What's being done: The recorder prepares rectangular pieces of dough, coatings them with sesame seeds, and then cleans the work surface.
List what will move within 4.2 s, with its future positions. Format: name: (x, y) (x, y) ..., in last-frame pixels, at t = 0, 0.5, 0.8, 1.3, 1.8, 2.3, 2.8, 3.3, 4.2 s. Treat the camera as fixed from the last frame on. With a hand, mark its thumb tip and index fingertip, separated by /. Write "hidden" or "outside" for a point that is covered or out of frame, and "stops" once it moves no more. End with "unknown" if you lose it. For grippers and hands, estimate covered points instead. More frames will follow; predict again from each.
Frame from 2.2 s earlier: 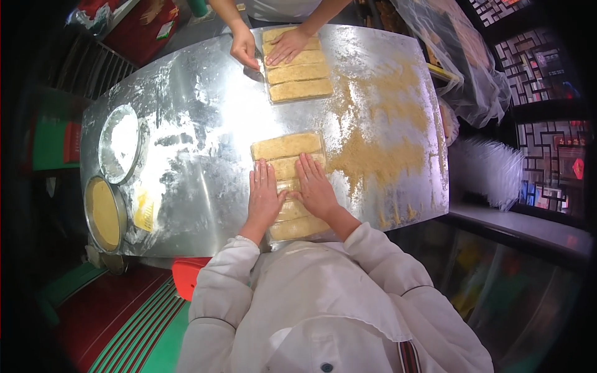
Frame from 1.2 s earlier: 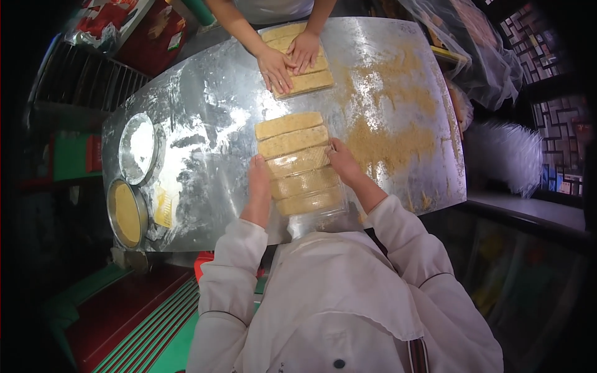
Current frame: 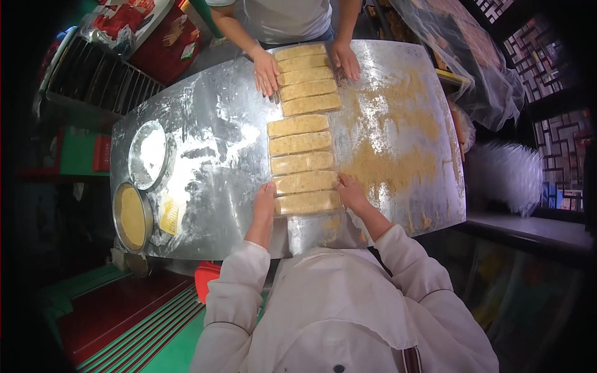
yellow plastic scraper: (170, 215) (170, 215) (170, 215) (170, 215) (170, 215) (175, 216) (157, 203) (190, 200) (255, 227)
left hand: (271, 186)/(273, 185) (267, 191)/(270, 187) (250, 200)/(252, 201) (267, 201)/(258, 191) (175, 239)/(172, 238) (178, 228)/(173, 227) (174, 231)/(176, 236) (190, 229)/(194, 233) (221, 212)/(232, 206)
right hand: (336, 184)/(338, 177) (336, 193)/(337, 186) (357, 201)/(358, 197) (369, 176)/(370, 176) (310, 196)/(312, 197) (188, 230)/(192, 227) (176, 213)/(181, 212) (211, 210)/(216, 208) (256, 221)/(258, 223)

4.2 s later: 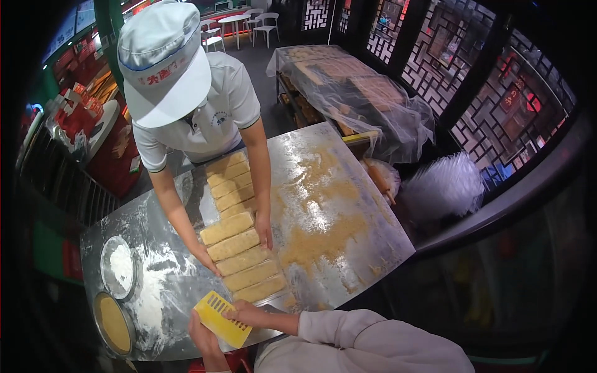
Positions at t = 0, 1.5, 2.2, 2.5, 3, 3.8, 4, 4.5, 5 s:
yellow plastic scraper: (223, 318) (417, 251) (323, 240) (410, 240) (326, 256) (378, 256) (408, 241) (336, 211) (386, 204)
left hand: (192, 312)/(200, 306) (219, 312)/(218, 318) (223, 318)/(217, 324) (225, 314)/(218, 320) (222, 312)/(216, 320) (226, 311)/(217, 315) (228, 314)/(218, 316) (229, 317)/(221, 320) (232, 320)/(223, 324)
right hand: (223, 314)/(226, 317) (421, 250)/(419, 249) (333, 240)/(332, 239) (415, 239)/(413, 240) (333, 255)/(332, 255) (384, 255)/(382, 257) (413, 238)/(411, 237) (338, 211)/(339, 211) (391, 203)/(390, 203)

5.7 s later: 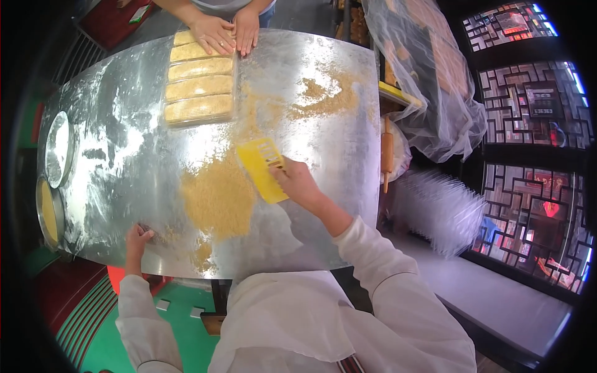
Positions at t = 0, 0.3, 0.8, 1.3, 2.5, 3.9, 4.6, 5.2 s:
yellow plastic scraper: (264, 170) (385, 163) (345, 100) (350, 127) (293, 75) (370, 90) (276, 146) (320, 189)
left hand: (151, 233)/(141, 236) (151, 234)/(141, 237) (151, 237)/(140, 240) (151, 239)/(140, 241) (149, 245)/(139, 246) (152, 236)/(141, 240) (151, 227)/(147, 221) (64, 231)/(69, 226)
right hand: (280, 165)/(282, 163) (389, 159)/(387, 157) (352, 98)/(351, 99) (358, 129)/(355, 130) (297, 70)/(298, 71) (372, 88)/(370, 92) (285, 149)/(286, 141) (321, 195)/(326, 188)

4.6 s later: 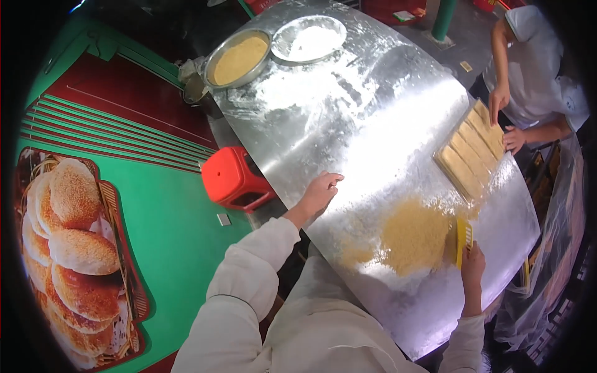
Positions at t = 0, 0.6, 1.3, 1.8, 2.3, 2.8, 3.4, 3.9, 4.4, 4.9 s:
yellow plastic scraper: (464, 242) (460, 293) (459, 305) (449, 265) (411, 270) (375, 263) (411, 262) (436, 323) (482, 291) (517, 187)
metal bowl of yellow coating powder: (238, 59) (247, 60) (242, 116) (272, 203) (312, 182) (319, 180) (319, 164) (310, 174) (301, 175) (296, 182)
left hand: (335, 188)/(336, 180) (232, 85)/(239, 88) (216, 155)/(219, 149) (234, 237)/(239, 228) (266, 206)/(270, 195) (277, 202)/(281, 191) (277, 183)/(285, 179) (271, 197)/(275, 188) (260, 202)/(263, 193) (255, 209)/(257, 204)
right hand: (467, 249)/(471, 245) (459, 297)/(462, 295) (460, 306)/(459, 307) (450, 270)/(449, 268) (412, 277)/(413, 273) (373, 271)/(373, 267) (410, 266)/(411, 264) (437, 324)/(439, 323) (484, 293)/(485, 293) (522, 189)/(523, 189)

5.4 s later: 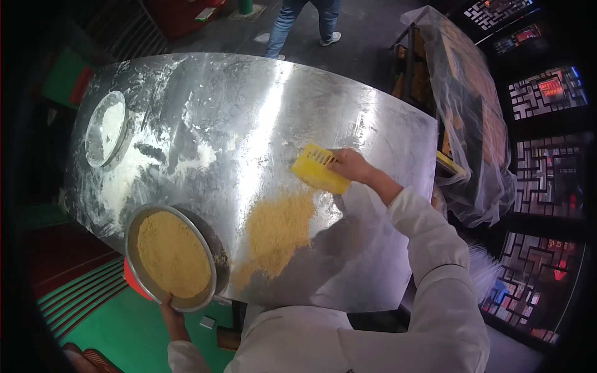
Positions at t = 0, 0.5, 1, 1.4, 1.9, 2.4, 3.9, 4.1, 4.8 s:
yellow plastic scraper: (320, 169) (385, 132) (265, 105) (254, 201) (237, 191) (330, 185) (252, 243) (247, 300) (273, 293)
metal bowl of yellow coating powder: (172, 257) (177, 261) (181, 263) (182, 266) (203, 322) (236, 295) (256, 300) (256, 298) (262, 303)
left hand: (168, 295)/(168, 288) (171, 298)/(171, 291) (173, 300)/(171, 293) (175, 313)/(170, 305) (197, 355)/(193, 352) (221, 322)/(221, 316) (243, 326)/(243, 322) (246, 326)/(244, 322) (252, 329)/(251, 323)
right hand: (328, 167)/(326, 156) (388, 132)/(387, 133) (268, 100)/(269, 98) (269, 190)/(265, 182) (237, 191)/(241, 188) (329, 185)/(328, 180) (258, 245)/(255, 237) (248, 291)/(241, 284) (282, 288)/(277, 278)

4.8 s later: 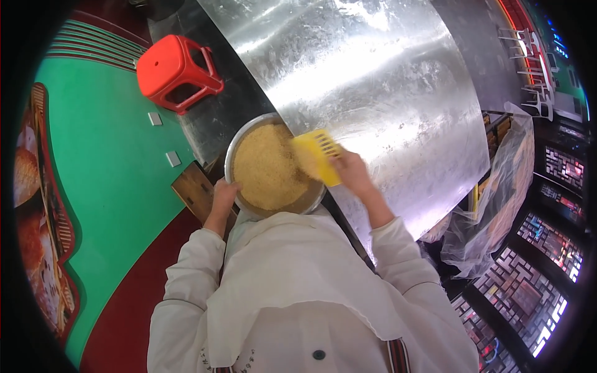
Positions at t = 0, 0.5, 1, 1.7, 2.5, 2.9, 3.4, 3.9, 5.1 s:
yellow plastic scraper: (319, 157) (281, 158) (268, 135) (407, 38) stops
metal bowl of yellow coating powder: (275, 167) (261, 163) (228, 153) (281, 50) (373, 46) (387, 79) (387, 91) (384, 99) (385, 135)
wooden bench: (196, 191) (196, 191) hidden hidden (223, 226) (213, 221) (192, 190) (181, 181) (181, 181)
glass refrigerator door: hidden hidden hidden hidden (311, 326) (311, 326) (311, 326) (311, 326) outside
left hand: (239, 185)/(239, 179) (228, 190)/(228, 183) (198, 186)/(196, 179) (219, 70)/(225, 60) (326, 18)/(327, 22) (358, 50)/(356, 49) (360, 61)/(356, 59) (357, 71)/(355, 69) (357, 94)/(358, 99)
right hand: (333, 159)/(333, 148) (303, 151)/(306, 145) (281, 129)/(281, 124) (387, 105)/(384, 105) (275, 257)/(270, 258) (256, 251)/(249, 249) (217, 210)/(212, 208) (231, 208)/(229, 207) (257, 249)/(253, 255)

